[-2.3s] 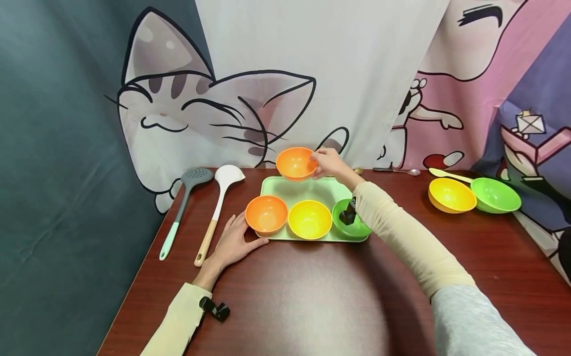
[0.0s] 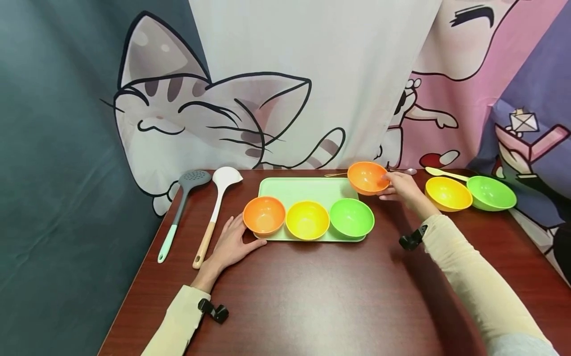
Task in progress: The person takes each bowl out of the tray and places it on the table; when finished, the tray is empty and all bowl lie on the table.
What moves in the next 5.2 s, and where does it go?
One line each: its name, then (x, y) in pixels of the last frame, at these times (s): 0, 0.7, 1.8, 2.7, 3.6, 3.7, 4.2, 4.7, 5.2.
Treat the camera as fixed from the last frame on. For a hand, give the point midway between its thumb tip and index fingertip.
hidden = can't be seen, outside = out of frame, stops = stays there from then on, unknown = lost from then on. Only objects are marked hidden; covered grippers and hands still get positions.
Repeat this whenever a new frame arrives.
orange bowl: (368, 178) (378, 191) (399, 194) (407, 194) stops
right hand: (382, 176) (394, 191) (414, 199) (425, 202) (416, 214) (409, 214) (379, 210) (365, 208) (366, 209)

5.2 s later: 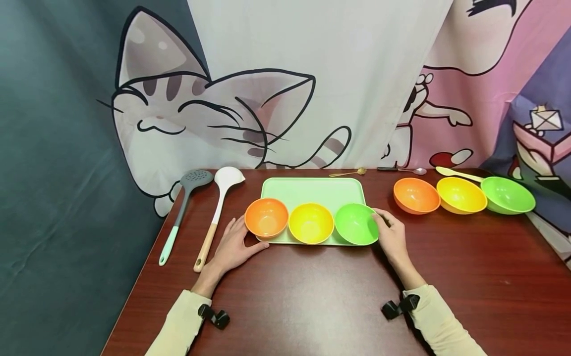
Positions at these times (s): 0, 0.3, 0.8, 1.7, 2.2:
green bowl: (358, 224) (359, 225) (363, 224) (384, 230) (399, 233)
right hand: (373, 211) (375, 212) (378, 212) (399, 218) (416, 222)

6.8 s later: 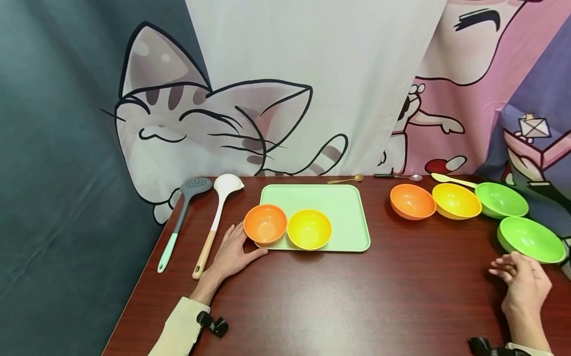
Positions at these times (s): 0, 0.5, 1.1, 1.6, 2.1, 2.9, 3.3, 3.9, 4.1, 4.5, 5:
right hand: (514, 253) (498, 250) (446, 242) (408, 235) (376, 231) (334, 223) (321, 219) (323, 221) stops

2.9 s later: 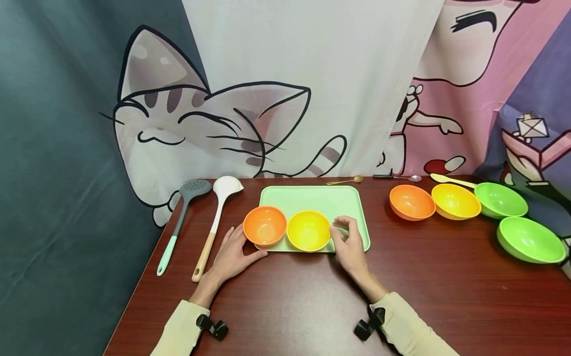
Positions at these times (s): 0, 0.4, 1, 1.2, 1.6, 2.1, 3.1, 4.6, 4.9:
yellow bowl: (309, 230) (308, 230) (309, 230) (309, 231) (310, 232) (313, 236) (347, 238) (415, 250) (431, 248)
right hand: (333, 224) (321, 221) (322, 222) (323, 222) (324, 222) (326, 224) (362, 226) (432, 240) (451, 243)

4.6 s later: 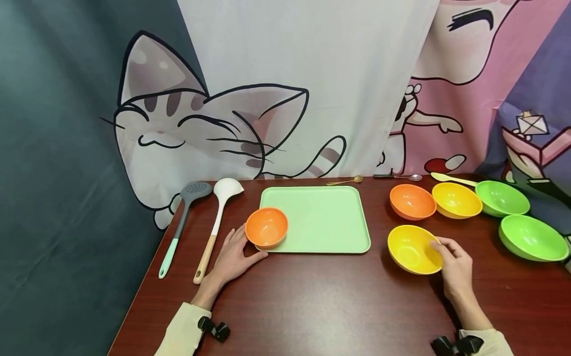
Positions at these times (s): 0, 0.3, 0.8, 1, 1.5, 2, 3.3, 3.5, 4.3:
yellow bowl: (416, 249) (432, 248) (456, 246) (466, 246) (477, 242) stops
right hand: (433, 239) (452, 242) (480, 248) (491, 250) (502, 251) (505, 252) (515, 262) (512, 265) (483, 270)

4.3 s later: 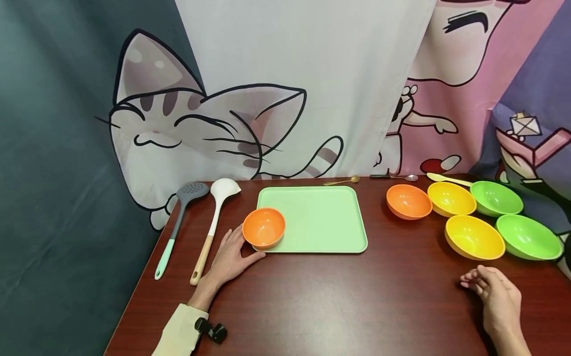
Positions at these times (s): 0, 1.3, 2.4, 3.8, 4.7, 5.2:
right hand: (478, 269) (392, 242) (354, 238) (302, 222) (279, 221) (278, 223)

